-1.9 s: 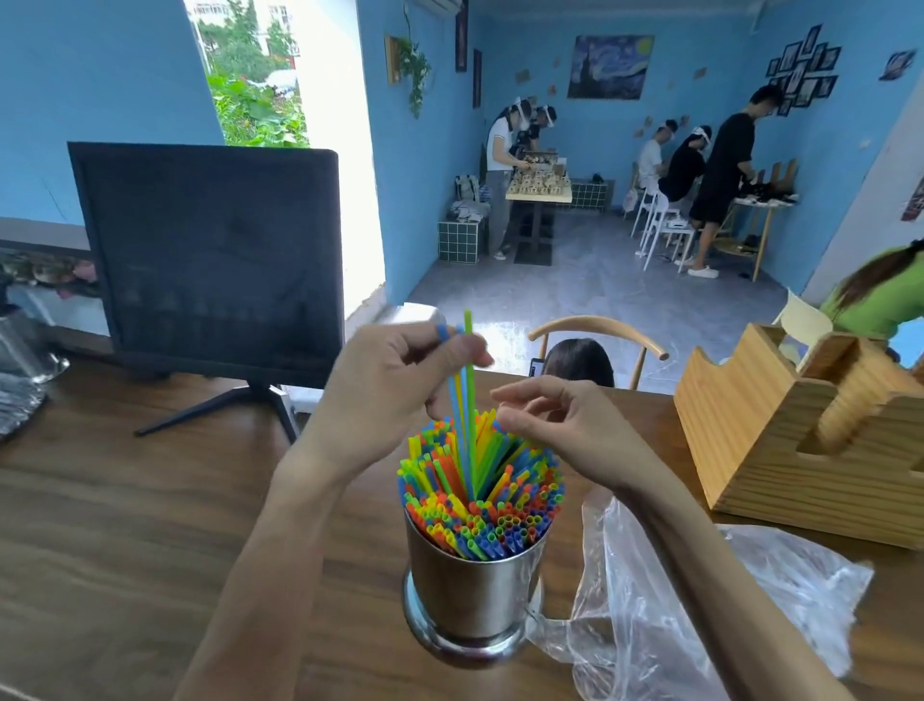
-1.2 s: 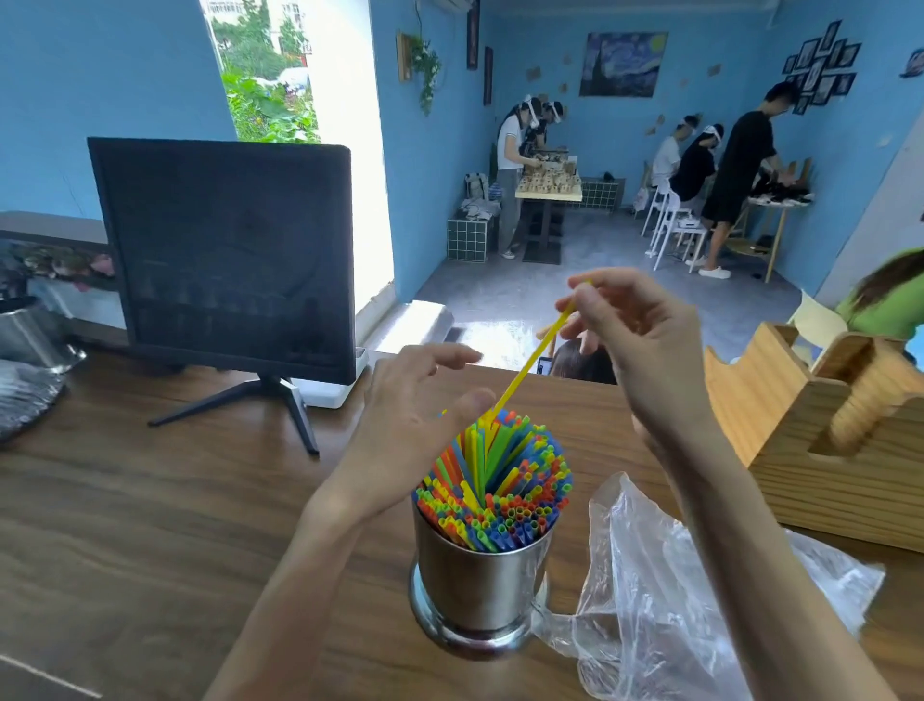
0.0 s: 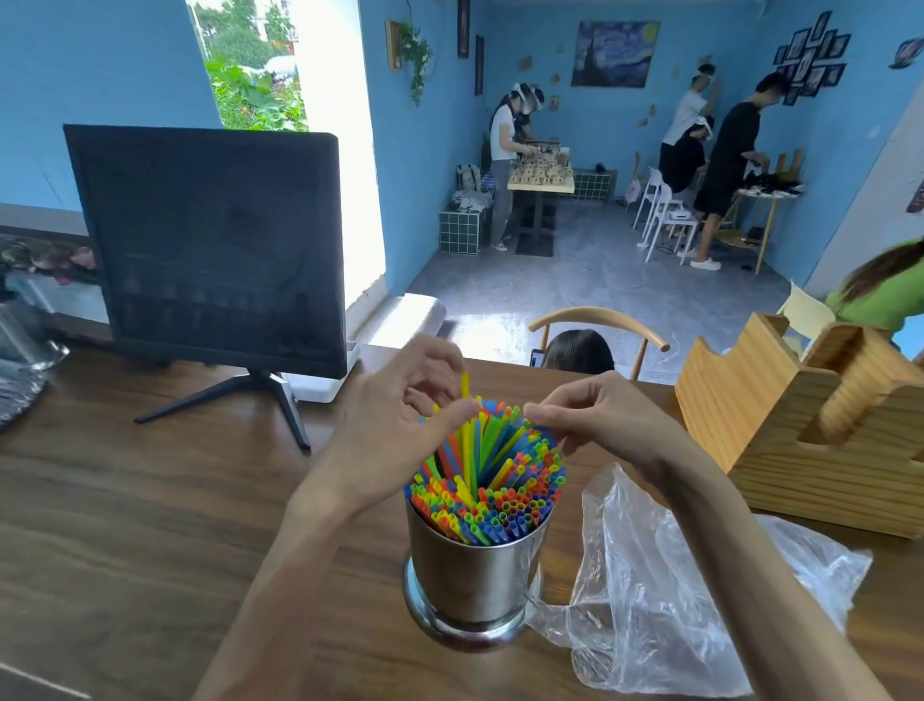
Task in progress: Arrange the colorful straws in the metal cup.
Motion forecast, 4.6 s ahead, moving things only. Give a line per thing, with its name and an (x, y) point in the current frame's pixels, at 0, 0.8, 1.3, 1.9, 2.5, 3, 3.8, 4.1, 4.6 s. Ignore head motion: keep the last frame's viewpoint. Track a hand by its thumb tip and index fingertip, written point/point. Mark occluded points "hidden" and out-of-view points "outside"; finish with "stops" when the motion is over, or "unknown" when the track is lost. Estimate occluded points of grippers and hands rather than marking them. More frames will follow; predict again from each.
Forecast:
green straw: hidden (557, 280) (434, 320) (422, 385) hidden hidden hidden hidden hidden
green straw: hidden hidden hidden hidden (541, 417) (444, 312) hidden hidden hidden
left hand: (480, 400)/(464, 369) (489, 345)/(492, 347) (374, 292)/(361, 315) (430, 332)/(387, 299) (536, 415)/(533, 401) (438, 291)/(382, 242) (458, 392)/(459, 407) (453, 384)/(461, 383) (430, 410)/(437, 391)
right hand: (526, 407)/(528, 430) (643, 207)/(621, 229) (564, 480)/(560, 463) (544, 471)/(535, 460) (542, 352)/(540, 353) (519, 376)/(499, 367) (489, 394)/(489, 414) (528, 345)/(499, 352) (530, 387)/(489, 405)

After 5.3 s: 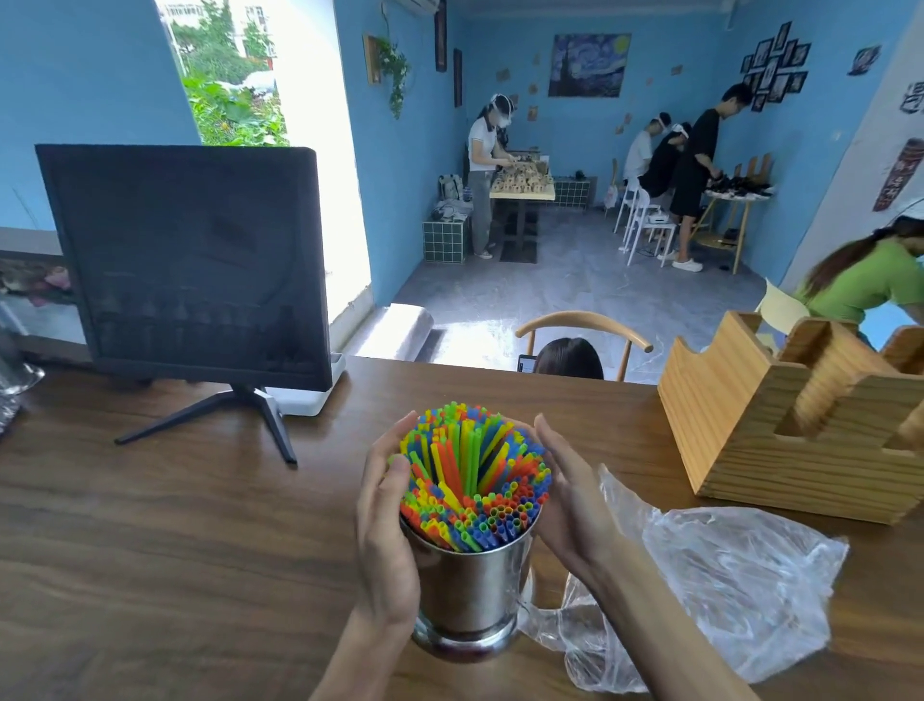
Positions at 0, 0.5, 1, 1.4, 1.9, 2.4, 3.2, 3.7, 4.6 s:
metal cup of colorful straws: (468, 564) (479, 539) (489, 512) stops
left hand: (398, 458)/(415, 419) (400, 423)/(433, 407) (423, 407)/(441, 386) (446, 476)/(444, 440) (441, 486)/(453, 448) (513, 503)/(500, 449) (476, 438)/(484, 413) (454, 420)/(487, 391) (469, 418)/(470, 398)
right hand: (523, 424)/(480, 428) (518, 423)/(493, 411) (525, 385)/(515, 376) (502, 418)/(510, 371) (505, 425)/(509, 366) (525, 401)/(503, 386) (526, 414)/(510, 391) (523, 414)/(507, 393) (651, 342)/(635, 330)

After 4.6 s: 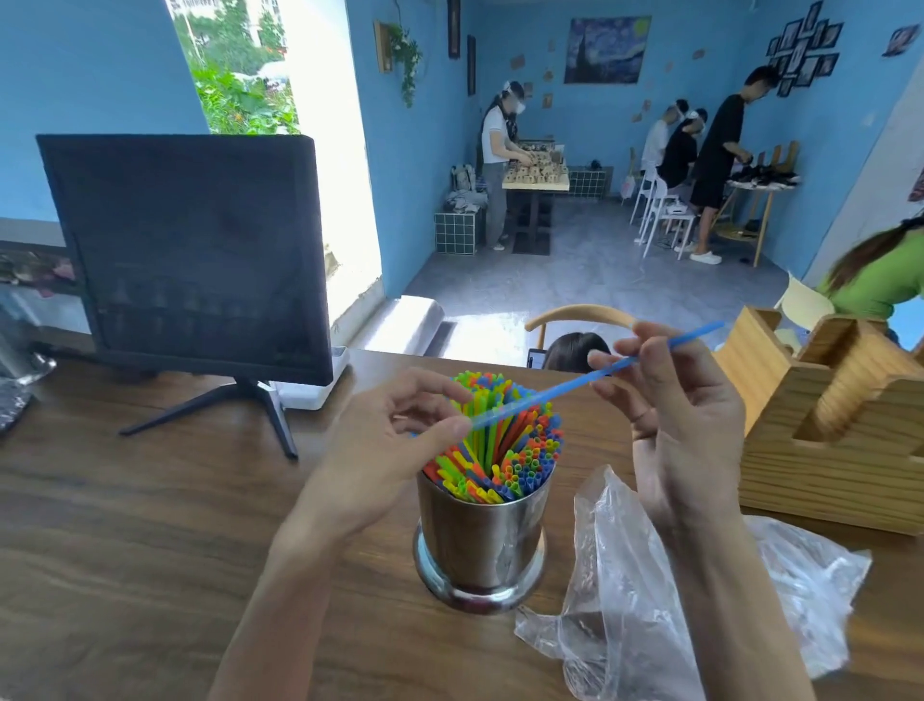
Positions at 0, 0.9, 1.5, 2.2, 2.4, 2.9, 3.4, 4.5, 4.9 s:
green straw: hidden hidden (491, 407) (610, 363) (588, 396) hidden hidden hidden hidden
orange straw: hidden hidden hidden hidden hidden hidden hidden (489, 375) (500, 297)
left hand: (464, 419)/(466, 398) (505, 363)/(505, 373) (516, 339)/(518, 342) (488, 383)/(490, 386) (488, 357)/(501, 359) (506, 370)/(500, 380) (442, 218)/(463, 216) (505, 324)/(507, 346) (428, 219)/(458, 226)
right hand: (657, 343)/(640, 330) (604, 359)/(541, 385) (604, 355)/(556, 359) (687, 340)/(665, 349) (649, 340)/(657, 307) (568, 370)/(529, 404) (552, 363)/(542, 338) (509, 410)/(516, 420) (568, 360)/(519, 382)

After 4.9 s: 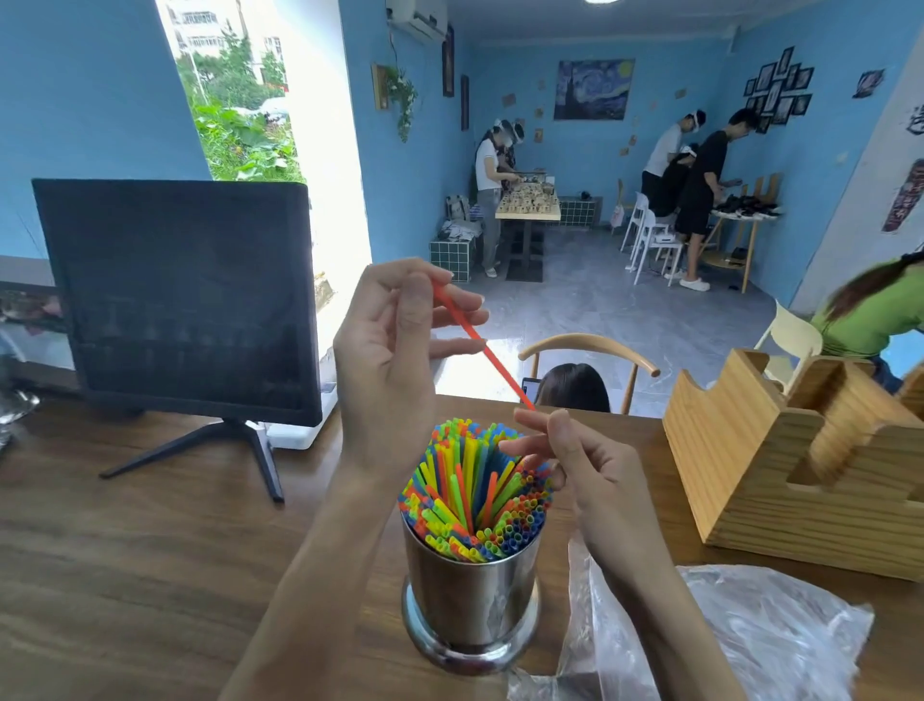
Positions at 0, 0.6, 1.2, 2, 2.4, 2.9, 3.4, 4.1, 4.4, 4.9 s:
orange straw: (487, 351) (535, 414) hidden hidden hidden hidden hidden hidden hidden hidden
pair of yellow and blue straws: hidden hidden hidden hidden hidden hidden (472, 442) (480, 370) (488, 372) (563, 387)
left hand: (414, 278)/(443, 285) (414, 393)/(443, 388) (499, 423)/(520, 421) (509, 439)/(510, 430) (489, 441)/(495, 435) (478, 434)/(494, 425) (472, 406)/(489, 404) (408, 274)/(417, 243) (360, 303)/(360, 276) (446, 439)/(453, 428)
right hand: (557, 412)/(507, 434) (627, 394)/(618, 379) (541, 431)/(538, 454) (569, 429)/(550, 453) (563, 425)/(549, 456) (559, 430)/(542, 455) (548, 427)/(535, 454) (514, 431)/(504, 396) (560, 431)/(530, 412) (604, 353)/(598, 352)

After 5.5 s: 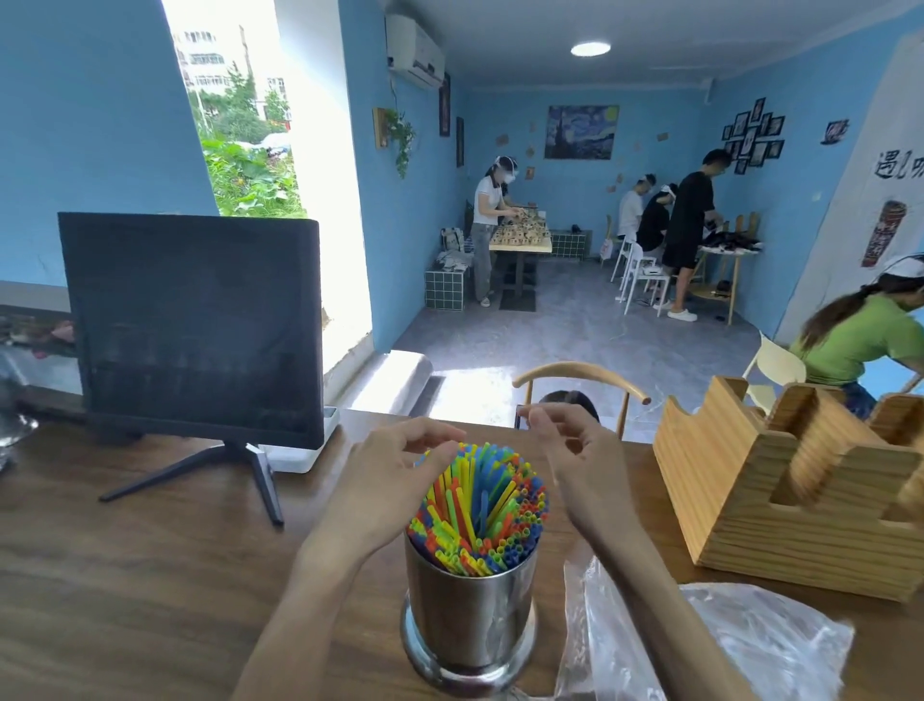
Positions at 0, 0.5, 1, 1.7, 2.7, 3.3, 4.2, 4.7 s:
blue straw: hidden hidden (517, 379) (442, 408) hidden hidden hidden hidden
bunch of blue straws: hidden hidden hidden hidden (515, 381) (421, 383) (465, 485) hidden
left hand: (454, 440)/(466, 441) (454, 442)/(467, 443) (502, 410)/(519, 413) (446, 362)/(434, 305) (491, 415)/(511, 404) (380, 336)/(395, 325) (486, 450)/(494, 444) (489, 421)/(497, 385)
right hand: (534, 406)/(516, 415) (497, 435)/(497, 459) (551, 318)/(535, 329) (508, 422)/(506, 425) (579, 316)/(586, 295) (509, 461)/(507, 433) (500, 437)/(499, 461) (531, 349)/(520, 360)

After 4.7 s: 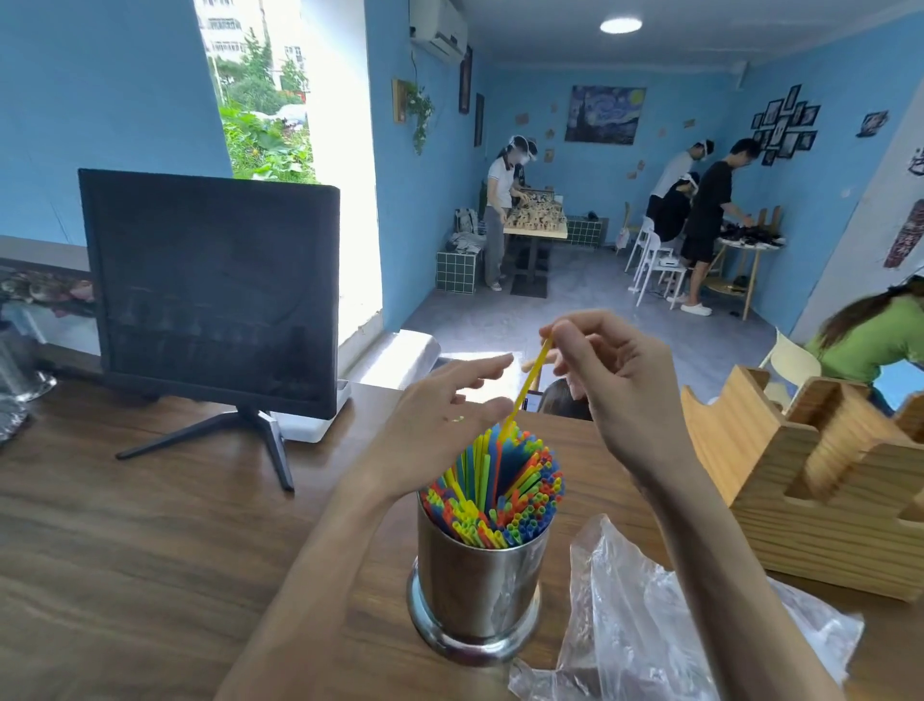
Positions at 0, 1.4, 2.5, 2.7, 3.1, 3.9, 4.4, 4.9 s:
blue straw: hidden hidden (434, 371) (456, 414) hidden hidden hidden hidden
orange straw: hidden hidden hidden hidden hidden (524, 421) (555, 354) (430, 373)
left hand: (509, 397)/(518, 361) (484, 442)/(478, 443) (399, 297)/(393, 272) (463, 352)/(461, 327) (496, 440)/(492, 441) (503, 437)/(506, 421) (505, 410)/(518, 417) (376, 315)/(392, 301)
right hand: (557, 325)/(546, 335) (509, 407)/(511, 413) (481, 464)/(485, 460) (538, 393)/(536, 396) (517, 417)/(517, 431) (535, 384)/(531, 384) (615, 287)/(610, 272) (528, 430)/(527, 420)

